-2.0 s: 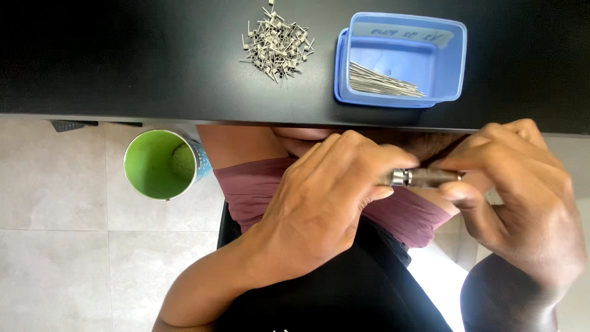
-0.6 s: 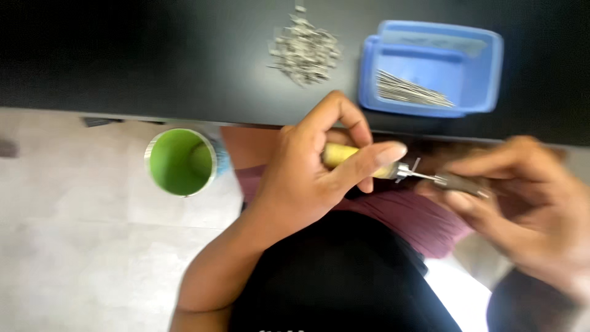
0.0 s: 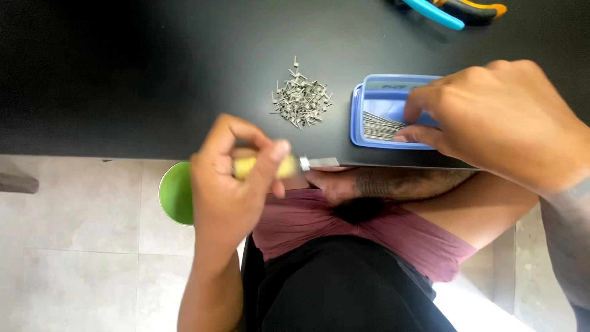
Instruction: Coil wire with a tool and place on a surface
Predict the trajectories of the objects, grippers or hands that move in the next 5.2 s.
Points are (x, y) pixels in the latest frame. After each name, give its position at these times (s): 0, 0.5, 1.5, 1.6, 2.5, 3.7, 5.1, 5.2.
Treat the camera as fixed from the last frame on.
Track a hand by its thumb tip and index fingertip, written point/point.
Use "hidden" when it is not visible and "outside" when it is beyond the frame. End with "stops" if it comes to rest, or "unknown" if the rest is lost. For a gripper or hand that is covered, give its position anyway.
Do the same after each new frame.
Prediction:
yellow-handled coiling mandrel: (281, 166) (353, 224) (375, 266) (376, 268) (362, 223) (392, 215) stops
thin metal wire: hidden hidden (418, 248) (417, 251) (375, 186) (412, 236) (420, 215) (414, 219)
left hand: (285, 143)/(267, 154) (365, 211)/(347, 209) (384, 272)/(393, 264) (386, 275)/(394, 267) (369, 230)/(382, 221) (375, 207)/(413, 207) (380, 207)/(420, 205) (372, 211)/(418, 199)
right hand: (408, 135)/(424, 123) (411, 132)/(420, 127) (421, 250)/(429, 263) (418, 254)/(429, 266) (442, 234)/(473, 210) (455, 223)/(455, 228) (460, 217)/(455, 226) (442, 228)/(436, 183)

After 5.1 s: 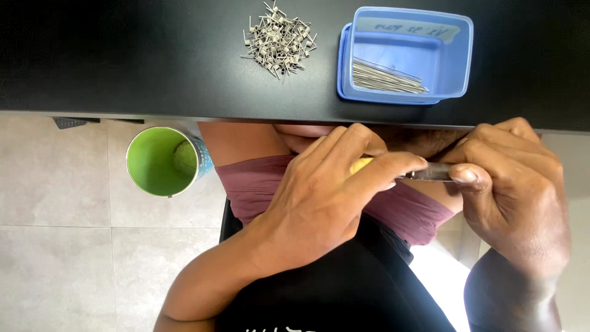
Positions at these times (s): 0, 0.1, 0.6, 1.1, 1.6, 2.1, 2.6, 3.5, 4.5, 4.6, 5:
yellow-handled coiling mandrel: (387, 172) (385, 170) (378, 164) (222, 84) (298, 149) (365, 197) (365, 223) (379, 226) (358, 180) (361, 176) (374, 173)
dark metal winding sleeve: (436, 172) (434, 172) (437, 171) (509, 50) hidden hidden hidden hidden (424, 179) (416, 176) (425, 168)
thin metal wire: hidden hidden hidden hidden hidden hidden (411, 202) (413, 188) (373, 143) (375, 146) (403, 191)
left hand: (368, 166)/(414, 162) (359, 172)/(412, 155) (394, 181)/(364, 150) (248, 50)/(215, 65) (298, 126)/(273, 128) (364, 206)/(373, 189) (369, 226)/(375, 218) (384, 232)/(402, 229) (366, 188)/(383, 170) (368, 186)/(383, 162) (379, 175)/(389, 161)
right hand: (458, 174)/(446, 187) (435, 187)/(429, 139) (435, 169)/(436, 193) (470, 61)/(443, 53) (404, 80)/(410, 74) (427, 137)/(432, 136) (402, 208)/(423, 227) (410, 200)/(395, 200) (400, 207)/(444, 183) (408, 192)/(433, 177) (437, 178)/(432, 170)

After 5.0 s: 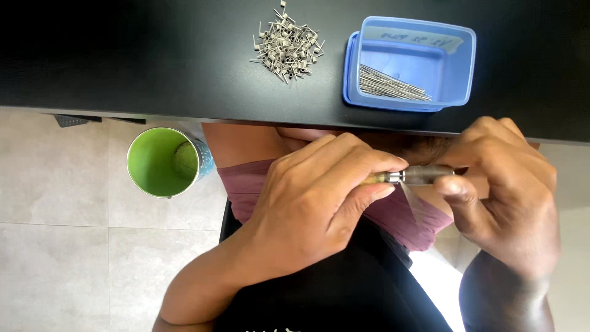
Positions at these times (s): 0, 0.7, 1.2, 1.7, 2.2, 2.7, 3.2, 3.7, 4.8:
yellow-handled coiling mandrel: (382, 178) (387, 175) (386, 175) (387, 172) (389, 175) (339, 144) (277, 127) (371, 201) (377, 228)
dark metal winding sleeve: (430, 174) (431, 173) (432, 175) (432, 173) (435, 174) (449, 150) hidden hidden hidden
thin metal wire: (408, 196) (408, 185) (410, 161) (407, 167) (411, 175) (368, 144) hidden hidden hidden
thin metal wire: hidden hidden hidden hidden hidden hidden hidden (452, 105) (418, 197)
left hand: (386, 181)/(396, 167) (384, 174)/(409, 158) (385, 174)/(393, 166) (382, 173)/(392, 161) (388, 174)/(401, 166) (354, 121)/(327, 131) (278, 96)/(254, 110) (369, 183)/(380, 191) (387, 242)/(394, 231)
right hand: (441, 185)/(436, 177) (431, 176)/(450, 172) (432, 190)/(452, 163) (444, 186)/(440, 166) (420, 191)/(431, 172) (442, 172)/(474, 140) (407, 93)/(422, 79) (433, 109)/(439, 106) (408, 212)/(423, 228)

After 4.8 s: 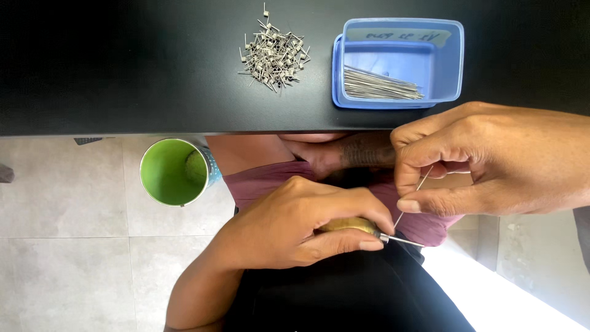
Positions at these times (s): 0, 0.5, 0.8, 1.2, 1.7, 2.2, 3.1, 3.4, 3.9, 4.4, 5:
yellow-handled coiling mandrel: (369, 231) (355, 184) (348, 181) (354, 183) (360, 188) (364, 177) (369, 172) (372, 169) (372, 167) (337, 156) (233, 111)
dark metal winding sleeve: hidden (484, 129) (440, 178) (415, 177) (421, 183) (422, 172) (426, 166) (426, 165) (423, 162) (431, 163) hidden
thin metal wire: (412, 196) (371, 138) (363, 137) (370, 150) (382, 219) (380, 151) (397, 167) (397, 168) (395, 171) (372, 154) hidden
left hand: (378, 245)/(386, 233) (358, 191)/(375, 183) (355, 188)/(372, 175) (363, 195)/(374, 168) (374, 197)/(380, 174) (370, 177)/(367, 159) (374, 175)/(375, 156) (364, 166)/(393, 150) (370, 166)/(397, 149) (354, 143)/(320, 141) (230, 74)/(210, 98)
right hand: (402, 212)/(420, 228) (447, 140)/(447, 143) (431, 203)/(449, 161) (405, 213)/(442, 177) (430, 200)/(442, 171) (429, 190)/(430, 158) (441, 179)/(443, 154) (425, 177)/(442, 149) (401, 181)/(423, 136) (422, 185)/(427, 153) (405, 91)/(416, 69)

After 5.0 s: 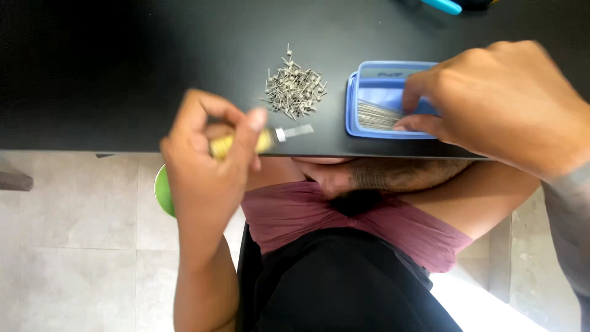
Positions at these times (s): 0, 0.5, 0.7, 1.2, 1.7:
yellow-handled coiling mandrel: (261, 140) (362, 227) (367, 234) (370, 245) (371, 257)
thin metal wire: hidden hidden hidden (421, 221) (408, 240)
left hand: (261, 110)/(242, 129) (363, 222)/(359, 218) (367, 232)/(374, 225) (373, 247)/(387, 239) (379, 268)/(387, 255)
right hand: (411, 124)/(421, 105) (399, 122)/(415, 113) (416, 118)/(427, 110) (440, 225)/(437, 217) (411, 239)/(419, 236)

